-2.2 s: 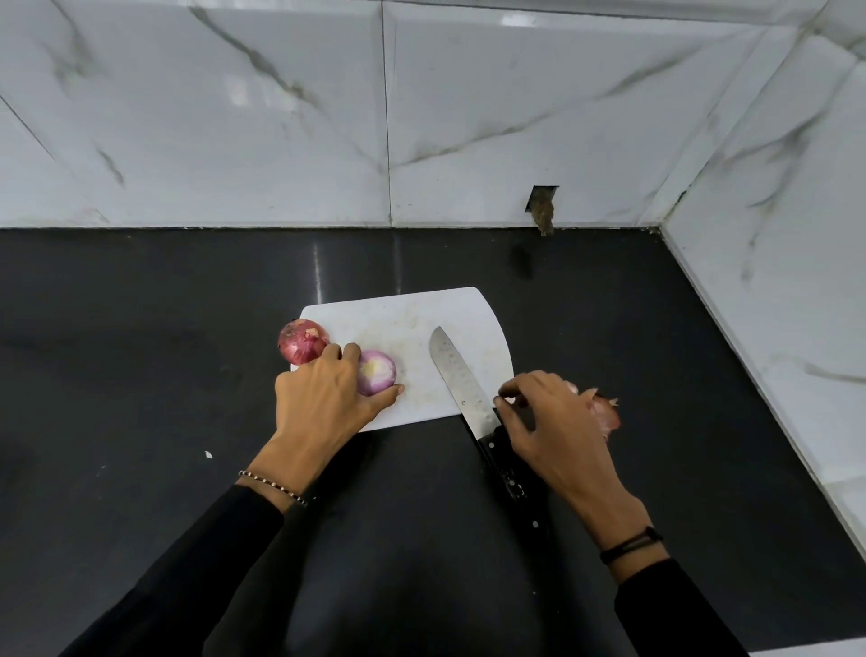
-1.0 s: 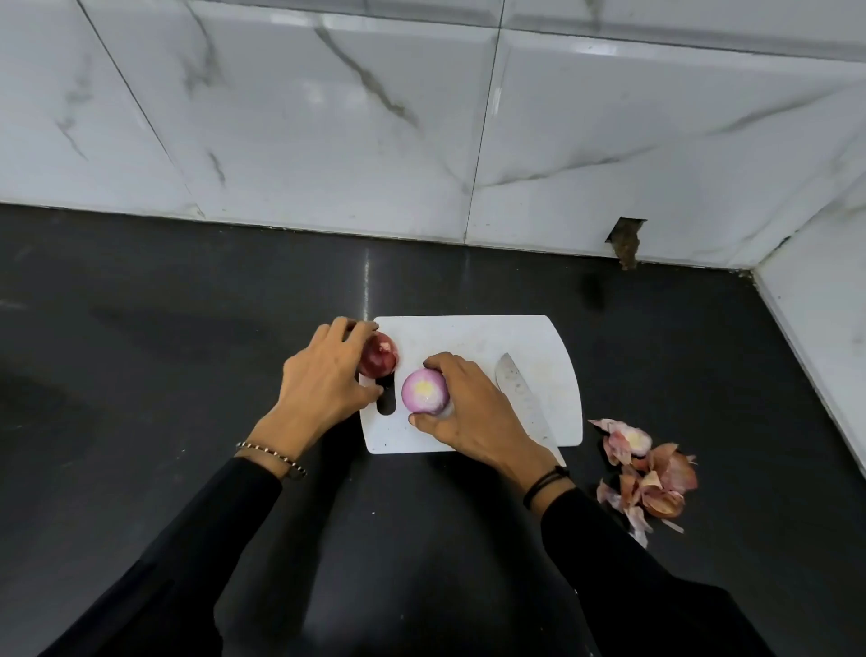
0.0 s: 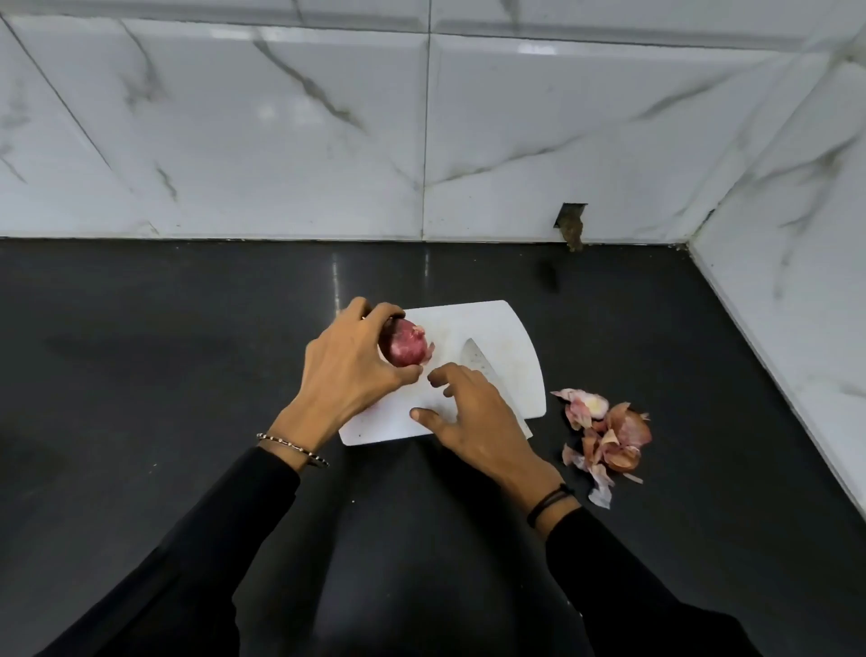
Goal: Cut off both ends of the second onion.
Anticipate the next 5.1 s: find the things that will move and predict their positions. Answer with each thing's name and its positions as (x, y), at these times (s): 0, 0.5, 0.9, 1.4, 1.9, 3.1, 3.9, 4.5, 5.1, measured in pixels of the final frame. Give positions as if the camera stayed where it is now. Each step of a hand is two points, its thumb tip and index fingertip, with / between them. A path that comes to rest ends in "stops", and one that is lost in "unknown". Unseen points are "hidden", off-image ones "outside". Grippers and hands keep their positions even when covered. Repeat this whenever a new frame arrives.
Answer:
red onion with skin: (405, 343) (447, 393) (454, 390) (471, 387) (485, 383) (489, 380) (493, 373) stops
black-handled kitchen knife: (518, 421) (532, 458) (561, 452) (559, 447) (572, 445) (594, 428) (559, 380) (555, 373) (562, 389)
left hand: (424, 368)/(402, 311) (466, 416)/(447, 359) (469, 413)/(452, 358) (490, 420)/(470, 361) (496, 410)/(485, 356) (501, 401)/(496, 341) (506, 391)/(490, 363) (507, 388)/(494, 363) (509, 392)/(497, 360)
right hand: (413, 406)/(427, 375) (507, 463)/(533, 438) (546, 439)/(539, 447) (528, 419)/(529, 442) (533, 422)/(526, 442) (537, 415)/(540, 443) (524, 407)/(525, 408) (522, 396)/(524, 399) (523, 418)/(523, 411)

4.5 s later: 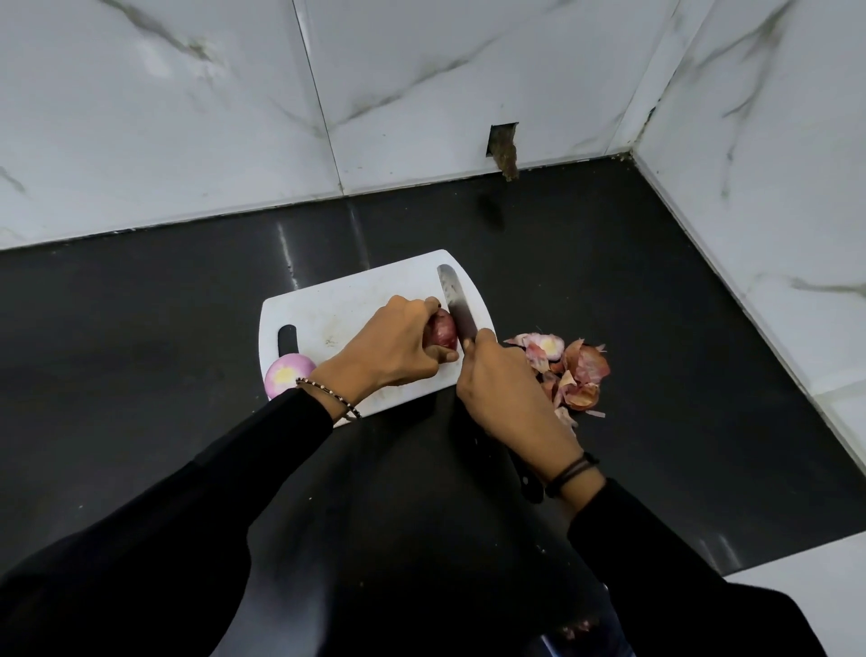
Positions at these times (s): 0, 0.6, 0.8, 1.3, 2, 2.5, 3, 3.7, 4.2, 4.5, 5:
red onion with skin: (438, 332) (437, 331) (438, 329) (444, 331) (448, 332) (446, 333) (441, 331) (428, 341) (425, 351) (428, 349) (437, 343)
black-handled kitchen knife: (470, 343) (469, 358) (467, 354) (472, 359) (471, 365) (471, 379) (466, 375) (489, 379) (471, 387) stops
left hand: (452, 347)/(435, 322) (455, 350)/(438, 318) (455, 347)/(439, 313) (458, 344)/(445, 308) (459, 349)/(449, 303) (458, 352)/(447, 294) (456, 348)/(441, 293) (447, 367)/(426, 314) (442, 380)/(422, 321) (445, 377)/(427, 322) (455, 366)/(434, 323)
right hand: (467, 354)/(472, 354) (470, 378)/(471, 369) (472, 377)/(472, 364) (472, 391)/(475, 375) (473, 394)/(474, 376) (477, 408)/(478, 389) (471, 409)/(473, 385) (491, 389)/(499, 395) (465, 394)/(473, 409) (467, 404)/(475, 409) (485, 421)/(481, 399)

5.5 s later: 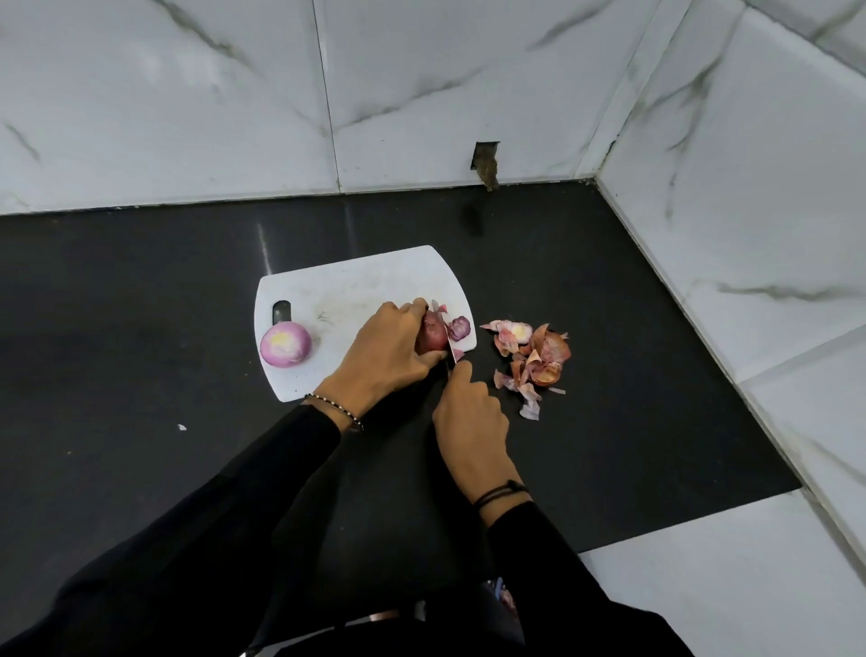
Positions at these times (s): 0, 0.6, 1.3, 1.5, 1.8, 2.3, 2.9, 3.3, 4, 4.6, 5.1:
red onion with skin: (429, 333) (431, 334) (402, 337) (397, 340) (392, 344) (397, 343) (385, 348) (409, 328) (391, 336) (401, 334) (401, 333)
black-handled kitchen knife: (452, 362) (449, 348) (440, 360) (458, 365) (472, 361) (458, 366) (448, 375) (455, 377) (450, 369) (444, 371) (442, 371)
small purple onion end: (459, 328) (459, 328) (459, 328) (466, 328) (494, 331) stops
left hand: (446, 350)/(421, 318) (445, 346)/(420, 320) (424, 359)/(402, 324) (415, 369)/(392, 316) (407, 369)/(389, 315) (411, 371)/(395, 314) (399, 377)/(392, 320) (429, 349)/(414, 308) (404, 361)/(390, 309) (414, 361)/(400, 300) (418, 359)/(403, 300)
right hand: (458, 385)/(458, 372) (461, 377)/(459, 361) (440, 368)/(453, 367) (458, 373)/(467, 378) (472, 365)/(480, 374) (454, 369)/(459, 379) (443, 376)/(451, 397) (453, 370)/(456, 399) (443, 360)/(443, 385) (437, 358)/(433, 376) (437, 357)/(434, 379)

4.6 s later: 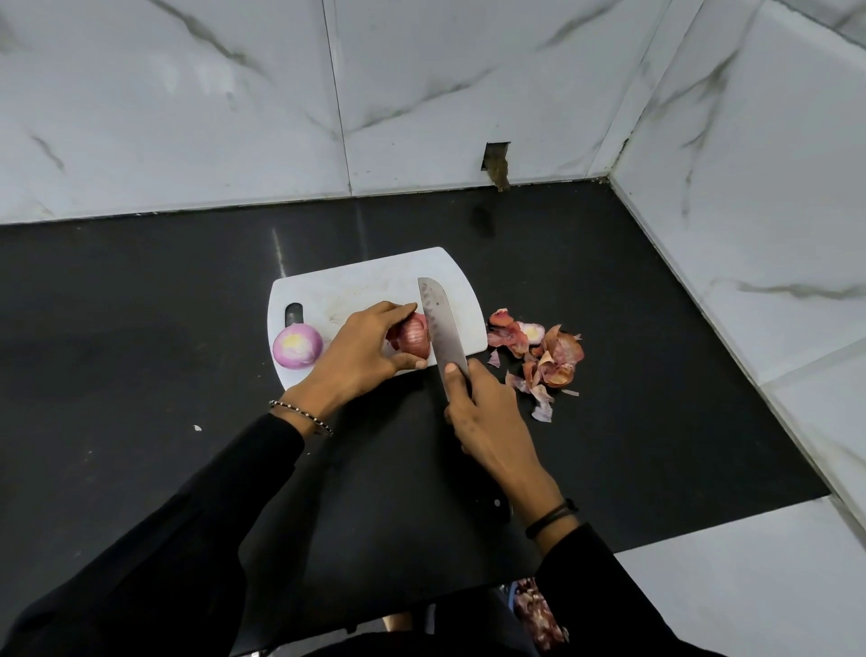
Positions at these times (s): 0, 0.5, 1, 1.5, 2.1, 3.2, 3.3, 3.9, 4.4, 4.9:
red onion with skin: (411, 336) (412, 336) (415, 335) (416, 335) (417, 335) (422, 334) stops
black-handled kitchen knife: (455, 373) (452, 373) (454, 373) (455, 377) (449, 365) (450, 352) (453, 362) (450, 351) (452, 363) (446, 359)
left hand: (424, 363)/(411, 303) (428, 361)/(413, 302) (424, 357)/(412, 323) (426, 353)/(414, 314) (418, 351)/(416, 312) (424, 345)/(420, 328) (424, 344)/(420, 330) (430, 344)/(430, 312) (430, 343)/(428, 314) (430, 339)/(425, 331)
right hand: (447, 360)/(443, 378) (447, 359)/(444, 381) (448, 355)/(447, 378) (445, 357)/(448, 384) (442, 355)/(447, 377) (446, 360)/(451, 365) (447, 373)/(453, 379) (447, 367)/(453, 363) (453, 387)/(454, 377) (444, 394)/(447, 374)

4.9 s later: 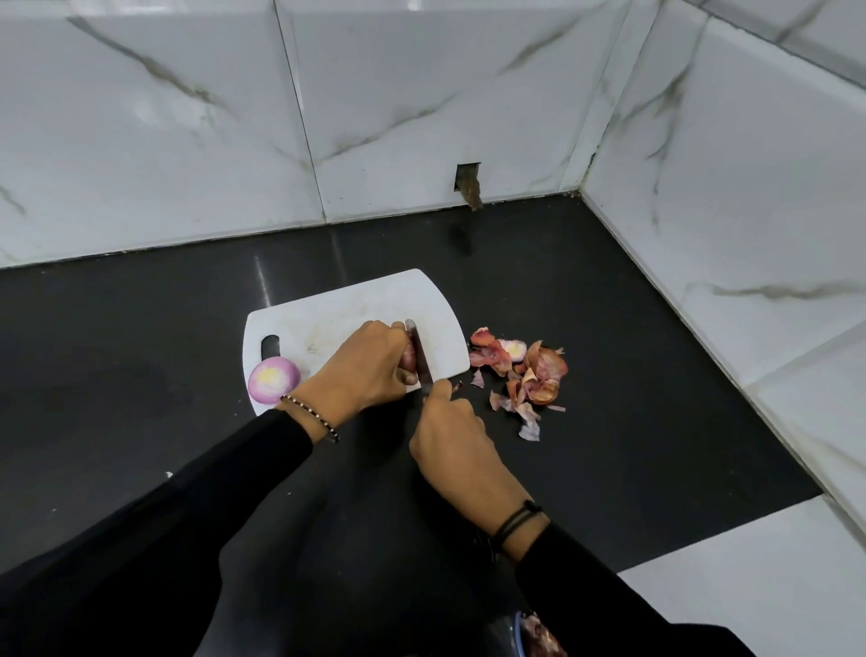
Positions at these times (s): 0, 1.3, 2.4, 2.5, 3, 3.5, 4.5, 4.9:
red onion with skin: (406, 355) (396, 350) (406, 347) (407, 349) (410, 352) (389, 353) (403, 347) (402, 345)
black-handled kitchen knife: (428, 386) (454, 393) (429, 362) (429, 365) (427, 367) (447, 375) (427, 374) (423, 371)
left hand: (411, 365)/(406, 358) (406, 372)/(393, 343) (414, 365)/(403, 345) (418, 364)/(404, 343) (418, 364)/(410, 352) (400, 372)/(392, 324) (410, 362)/(397, 340) (411, 363)/(395, 346)
right hand: (428, 423)/(430, 401) (450, 397)/(456, 407) (429, 384)/(432, 372) (429, 389)/(432, 371) (435, 395)/(431, 384) (439, 365)/(444, 386) (432, 398)/(432, 384) (428, 402)/(426, 382)

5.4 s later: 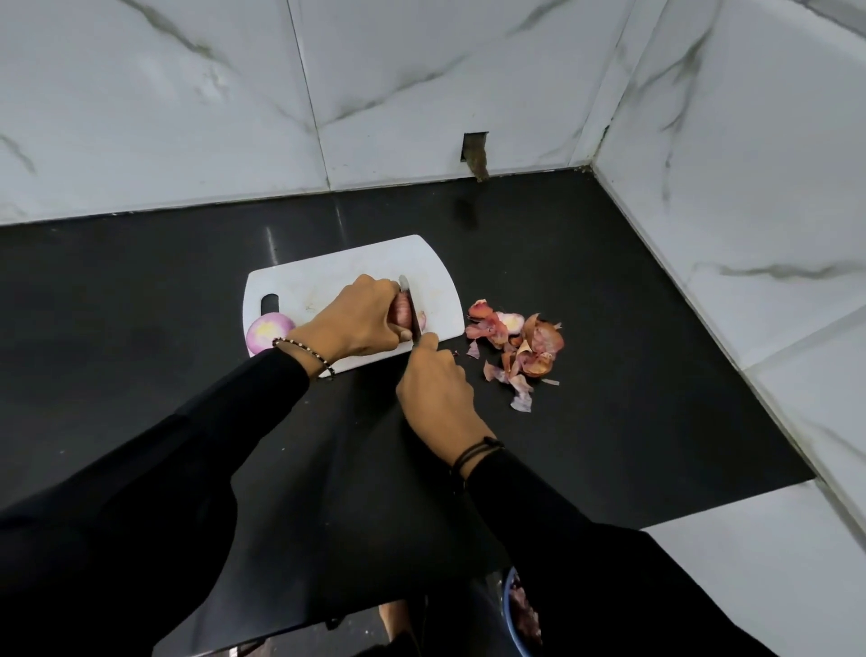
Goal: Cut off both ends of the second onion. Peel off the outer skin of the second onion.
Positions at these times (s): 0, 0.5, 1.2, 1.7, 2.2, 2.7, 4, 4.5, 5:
red onion with skin: (399, 312) (393, 314) (371, 335) (379, 337) (354, 327) (337, 320) (360, 324) (388, 327) (403, 333)
black-handled kitchen knife: (417, 337) (417, 344) (432, 356) (420, 369) (446, 355) (428, 369) (486, 386) (434, 366) (416, 401)
onion end slice with skin: (421, 321) (421, 321) (410, 339) (421, 333) (456, 327) (454, 330) (493, 336) (502, 329) (502, 329)
left hand: (407, 330)/(396, 312) (407, 333)/(392, 304) (381, 361)/(360, 309) (394, 357)/(369, 317) (373, 344)/(352, 313) (359, 330)/(326, 304) (384, 337)/(352, 307) (414, 343)/(385, 309) (426, 353)/(405, 311)
right hand: (418, 369)/(423, 345) (418, 375)/(426, 336) (429, 363)/(438, 374) (416, 380)/(426, 390) (446, 363)/(458, 357) (426, 379)/(435, 386) (482, 394)/(493, 402) (435, 364)/(445, 379) (426, 356)/(434, 366)

